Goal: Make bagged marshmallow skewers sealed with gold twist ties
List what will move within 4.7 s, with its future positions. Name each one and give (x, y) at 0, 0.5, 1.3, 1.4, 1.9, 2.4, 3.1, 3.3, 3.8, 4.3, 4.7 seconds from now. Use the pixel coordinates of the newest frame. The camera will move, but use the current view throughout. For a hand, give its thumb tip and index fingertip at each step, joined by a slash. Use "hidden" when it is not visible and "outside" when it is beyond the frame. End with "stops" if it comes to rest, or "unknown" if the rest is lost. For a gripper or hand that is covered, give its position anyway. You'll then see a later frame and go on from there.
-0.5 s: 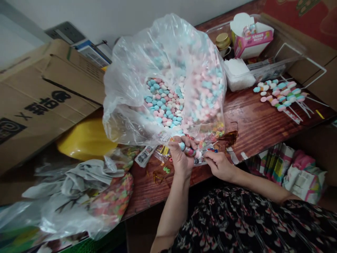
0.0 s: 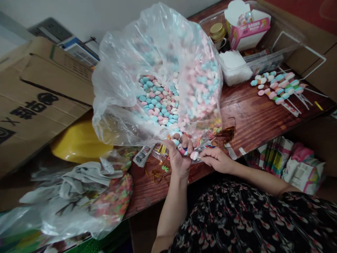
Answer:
marshmallow skewer with blue tip: (187, 151) (190, 149) (188, 150) (190, 149) (194, 146) (193, 149) (194, 149) (194, 150) (193, 153) stops
clear printed candy sleeve: (180, 147) (176, 146) (171, 143) (170, 142) (178, 141) (177, 139) (183, 143) (184, 146) stops
left hand: (168, 139)/(180, 140) (181, 142)/(188, 150) (170, 141)/(180, 139) (174, 136)/(181, 142) (175, 133)/(185, 142) (180, 138)/(190, 144) (179, 134)/(185, 136) (175, 135)/(182, 142) (170, 136)/(180, 146) (173, 140)/(183, 150) (184, 145)/(186, 151)
right hand: (203, 158)/(203, 163) (207, 157)/(202, 159) (205, 156)/(205, 160) (205, 155)/(206, 159) (213, 150)/(208, 149) (206, 154)/(205, 158) (212, 154)/(212, 157) (212, 153)/(212, 158) (215, 154)/(210, 154) (211, 158)/(207, 157) (208, 155)/(206, 159)

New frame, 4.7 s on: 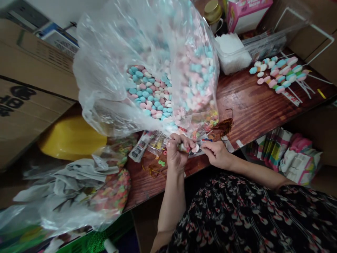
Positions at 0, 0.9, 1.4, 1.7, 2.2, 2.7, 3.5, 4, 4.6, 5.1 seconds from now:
marshmallow skewer with blue tip: (189, 147) (186, 143) (188, 144) (203, 183) hidden hidden (201, 134) (196, 131) (191, 137) (201, 134)
clear printed candy sleeve: (176, 143) (177, 135) (183, 139) hidden hidden hidden (201, 131) (195, 128) (191, 133) (201, 131)
gold twist tie: hidden hidden hidden hidden hidden hidden hidden (204, 135) (201, 147) (194, 151)
left hand: (175, 139)/(180, 145) (192, 138)/(192, 146) (201, 146)/(203, 155) (221, 171)/(210, 183) (209, 162)/(212, 162) (210, 160)/(208, 166) (201, 149)/(204, 153) (199, 150)/(203, 152) (193, 154)/(197, 157) (198, 151)/(201, 157)
right hand: (203, 149)/(201, 153) (200, 153)/(204, 160) (206, 155)/(197, 155) (210, 161)/(202, 163) (214, 161)/(205, 155) (213, 152)/(212, 153) (234, 106)/(231, 106) (205, 139)/(207, 140) (205, 150)/(200, 152) (203, 153)/(196, 153)

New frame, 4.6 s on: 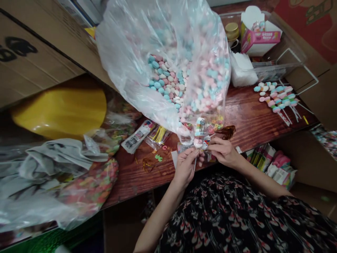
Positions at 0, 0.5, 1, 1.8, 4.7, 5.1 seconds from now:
marshmallow skewer with blue tip: (199, 134) (209, 133) (210, 132) (215, 135) hidden hidden
clear printed candy sleeve: (200, 131) (210, 130) (211, 129) (217, 133) hidden hidden
left hand: (200, 150)/(202, 154) (203, 149)/(203, 156) (205, 151)/(205, 158) (206, 151)/(206, 161) unknown
right hand: (211, 149)/(205, 150) (210, 151)/(204, 150) (208, 149)/(199, 145) (210, 155)/(209, 152) (207, 162)/(205, 165) (258, 129)/(253, 130)

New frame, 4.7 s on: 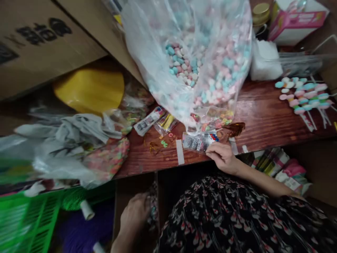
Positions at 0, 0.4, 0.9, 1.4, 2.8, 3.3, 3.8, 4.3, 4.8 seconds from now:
marshmallow skewer with pink tip: (292, 103) (292, 103) (292, 103) (292, 103) (295, 107) (289, 113) (289, 116) (289, 115) (225, 134)
clear printed candy sleeve: (200, 142) (200, 142) (200, 142) (200, 142) (207, 141) (206, 139) (204, 138) (203, 139) (200, 141)
right hand: (209, 154)/(207, 157) (273, 130)/(266, 129) (306, 113)/(303, 114) (316, 93)/(312, 96) (309, 102)/(319, 107) (307, 111)/(310, 113) (309, 119)/(308, 122) (316, 114)/(315, 116) (244, 137)/(239, 139)

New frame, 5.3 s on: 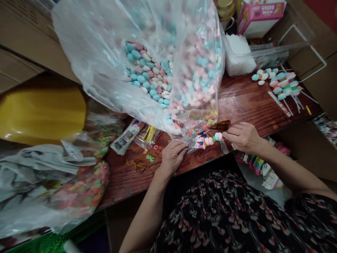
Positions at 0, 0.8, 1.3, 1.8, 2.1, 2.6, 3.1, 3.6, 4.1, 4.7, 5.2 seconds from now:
marshmallow skewer with pink tip: (210, 141) (203, 142) (207, 145) (204, 143) (204, 141) (202, 141) (200, 144) (202, 149) (204, 151) (202, 149) (206, 150)
clear printed candy sleeve: (193, 144) (190, 144) (192, 146) (191, 145) (191, 144) (191, 144) (191, 146) (192, 150) (191, 148) (194, 151) (197, 152)
left hand: (188, 148)/(189, 147) (188, 148)/(189, 148) (186, 147)/(188, 147) (193, 151)/(192, 137) (193, 147)/(193, 139) (195, 150)/(194, 141) (192, 150)/(193, 138) (202, 155)/(201, 150) (194, 148)/(194, 149) (193, 152)/(197, 152) (206, 154)/(202, 155)
right hand: (228, 137)/(224, 138) (221, 144)/(217, 146) (226, 146)/(220, 146) (222, 144)/(217, 142) (221, 143)/(216, 142) (219, 140)/(218, 142) (214, 141)/(215, 143) (220, 145)/(217, 147) (222, 159)/(221, 156) (220, 146)/(217, 148) (218, 151)/(219, 151)

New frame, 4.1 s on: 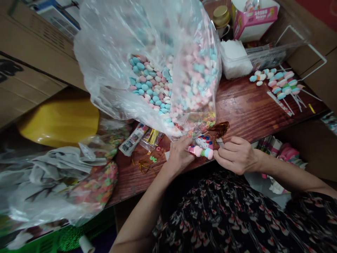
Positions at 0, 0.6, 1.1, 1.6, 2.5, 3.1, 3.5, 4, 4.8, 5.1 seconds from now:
marshmallow skewer with pink tip: (201, 152) (200, 150) (203, 151) (200, 147) (199, 150) (200, 148) (189, 152) (186, 151) (180, 152) (177, 147)
clear printed candy sleeve: (191, 150) (193, 152) (196, 153) (191, 147) (191, 150) (192, 150) (167, 152) (166, 150) (162, 144) (164, 145)
left hand: (193, 149)/(192, 150) (192, 153)/(196, 153) (204, 155)/(200, 156) (189, 153)/(189, 147) (189, 156)/(189, 153) (195, 159)/(195, 142) (177, 166)/(181, 148) (158, 136)/(172, 149) (167, 144)/(178, 145) (166, 144)/(183, 142)
right hand: (217, 159)/(216, 157) (216, 147)/(214, 148) (214, 151)/(216, 152) (214, 143)/(212, 144) (211, 148)/(212, 151) (214, 146)/(214, 148) (209, 153)/(205, 155) (209, 150)/(203, 149) (197, 159)/(193, 161) (198, 153)/(193, 153)

